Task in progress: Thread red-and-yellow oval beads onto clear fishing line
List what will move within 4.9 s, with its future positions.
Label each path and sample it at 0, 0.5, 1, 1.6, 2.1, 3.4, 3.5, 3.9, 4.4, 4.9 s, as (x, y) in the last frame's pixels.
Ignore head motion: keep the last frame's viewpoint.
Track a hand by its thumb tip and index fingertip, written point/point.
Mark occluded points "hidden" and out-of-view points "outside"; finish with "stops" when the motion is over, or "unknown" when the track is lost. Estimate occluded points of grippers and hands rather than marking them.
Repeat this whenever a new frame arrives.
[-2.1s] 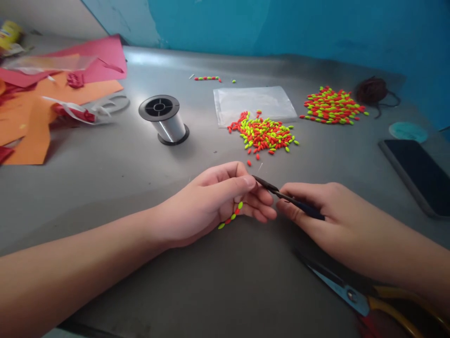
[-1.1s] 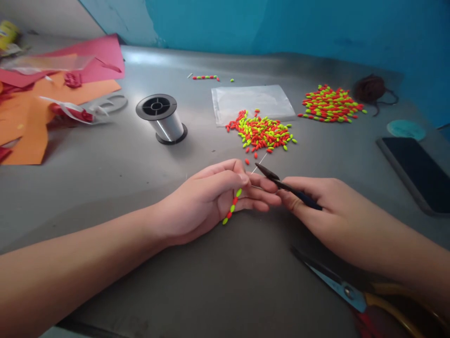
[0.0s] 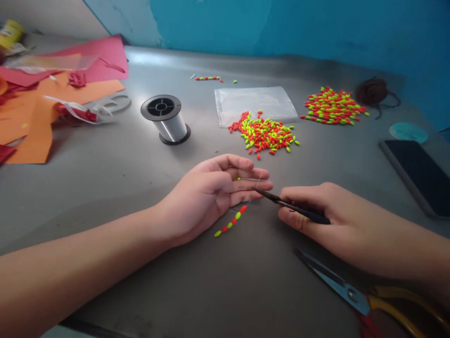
dark pliers with blue handles: (290, 206) (289, 208) (289, 208) (289, 209) (290, 206) (312, 156) stops
line strung with red and yellow beads: (232, 223) (230, 225) (230, 226) (230, 226) (231, 223) (262, 173) stops
thin metal needle: (256, 187) (256, 187) (256, 187) (256, 188) hidden (294, 131) stops
single yellow oval bead: (239, 178) hidden hidden (236, 184) hidden (231, 209) stops
left hand: (245, 187)/(252, 169) (257, 176)/(254, 167) (248, 188)/(252, 162) (254, 175)/(253, 164) (248, 190)/(254, 168) (256, 191)/(260, 204) (254, 191)/(257, 205) (253, 196)/(248, 210) (256, 188)/(260, 204) (261, 179)/(263, 198)
right hand: (271, 218)/(289, 233) (269, 222)/(279, 233) (273, 219)/(266, 222) (273, 222)/(291, 235) (274, 218)/(286, 229) (292, 180)/(316, 184) (291, 180)/(315, 184) (292, 180)/(319, 183) (292, 178)/(319, 183) (293, 174)/(317, 184)

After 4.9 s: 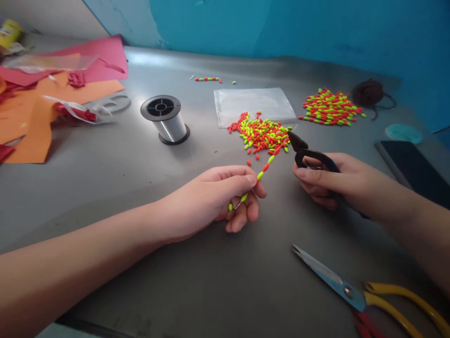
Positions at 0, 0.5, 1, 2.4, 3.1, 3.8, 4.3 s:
left hand: (259, 179)/(261, 197) (254, 184)/(256, 202) (254, 173)/(263, 192) (260, 174)/(267, 207) (254, 180)/(264, 196) (254, 193)/(262, 192) (255, 186)/(257, 198)

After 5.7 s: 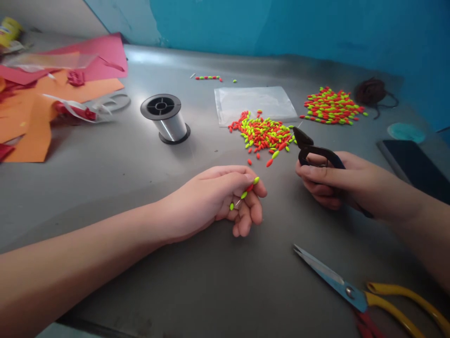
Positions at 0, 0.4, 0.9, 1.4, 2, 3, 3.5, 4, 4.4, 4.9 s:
dark pliers with blue handles: (314, 151) (310, 158) (310, 161) (307, 165) (309, 160) (311, 157) (308, 163) (303, 174) (303, 172) (306, 165)
line strung with red and yellow beads: (258, 177) (253, 174) (256, 187) (247, 185) (250, 186) (253, 186) (253, 190) (241, 192) (243, 195) (243, 197)
thin metal needle: (296, 127) (291, 134) (289, 139) (283, 147) (287, 140) (290, 136) (286, 143) (277, 156) (275, 155) (280, 146)
single yellow oval bead: (232, 206) (232, 205) (233, 209) (233, 209) (234, 209) (234, 210) (234, 209) (234, 209) (211, 231) (211, 231)
left hand: (257, 177)/(262, 196) (257, 169)/(266, 192) (263, 170)/(266, 216) (264, 169)/(270, 201) (261, 173)/(264, 204) (262, 177)/(270, 208) (263, 179)/(274, 210) (263, 168)/(276, 203) (263, 171)/(266, 207) (262, 172)/(264, 205)
right hand: (294, 170)/(316, 179) (294, 177)/(313, 188) (295, 181)/(312, 191) (291, 185)/(311, 195) (294, 181)/(318, 191) (297, 177)/(316, 186) (295, 185)/(316, 194) (284, 194)/(289, 193) (284, 193)/(289, 196) (291, 183)/(308, 194)

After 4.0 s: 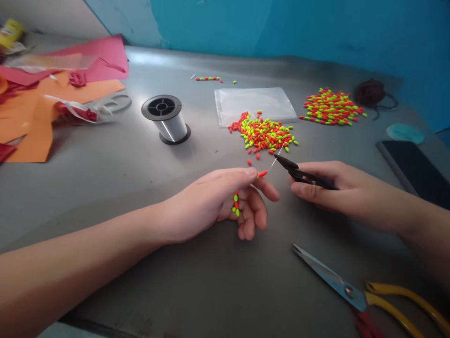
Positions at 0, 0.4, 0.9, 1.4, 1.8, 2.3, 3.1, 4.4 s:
dark pliers with blue handles: (302, 175) (302, 172) (305, 166) (306, 164) (299, 179) (298, 181) (304, 168) (298, 182)
line strung with red and yellow beads: (241, 192) (243, 195) (243, 197) (244, 195) (236, 197) (245, 205) (246, 201) (242, 187)
thin metal needle: (276, 157) (275, 156) (279, 147) (281, 146) (272, 162) (271, 163) (276, 153) (273, 158)
single yellow oval bead: (233, 209) (211, 231) (211, 231) (211, 231) (211, 231) (211, 231) (211, 231) hidden
left hand: (263, 168)/(275, 204) (263, 171)/(265, 207) (261, 172)/(264, 205) (261, 173)/(266, 206) (266, 163)/(270, 203) (267, 174)/(271, 209) (265, 172)/(263, 203) (228, 212)/(224, 226)
right hand: (284, 194)/(288, 194) (283, 193)/(288, 196) (290, 184)/(308, 194) (291, 183)/(311, 194) (282, 200)/(292, 199) (282, 199)/(291, 202) (288, 188)/(306, 197) (281, 198)/(297, 202)

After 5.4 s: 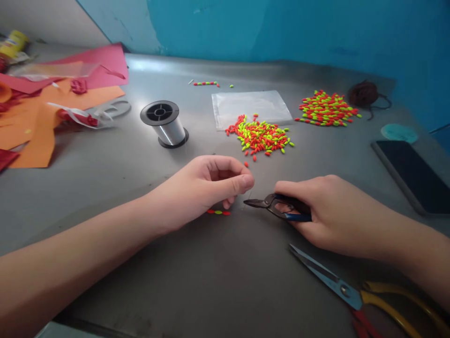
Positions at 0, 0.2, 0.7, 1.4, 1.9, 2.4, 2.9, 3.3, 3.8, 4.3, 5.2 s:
left hand: (262, 187)/(249, 190) (263, 190)/(251, 193) (263, 190)/(251, 193) (264, 185)/(252, 193) (263, 183)/(255, 195) (268, 181)/(254, 194) (264, 190)/(253, 196) (264, 197)/(252, 197) (262, 202)/(251, 196) (263, 200)/(251, 195) (264, 194)/(251, 194)

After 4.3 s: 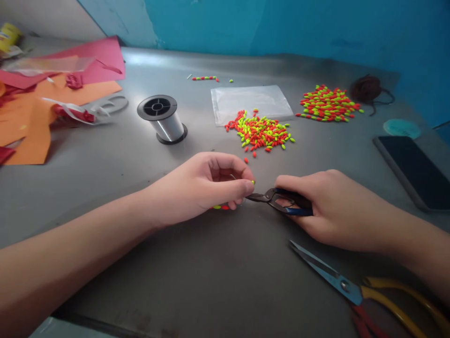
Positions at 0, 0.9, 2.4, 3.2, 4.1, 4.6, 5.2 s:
left hand: (263, 196)/(251, 191) (264, 190)/(251, 190) (258, 184)/(250, 185) (259, 198)/(250, 191) (262, 194)/(249, 195) stops

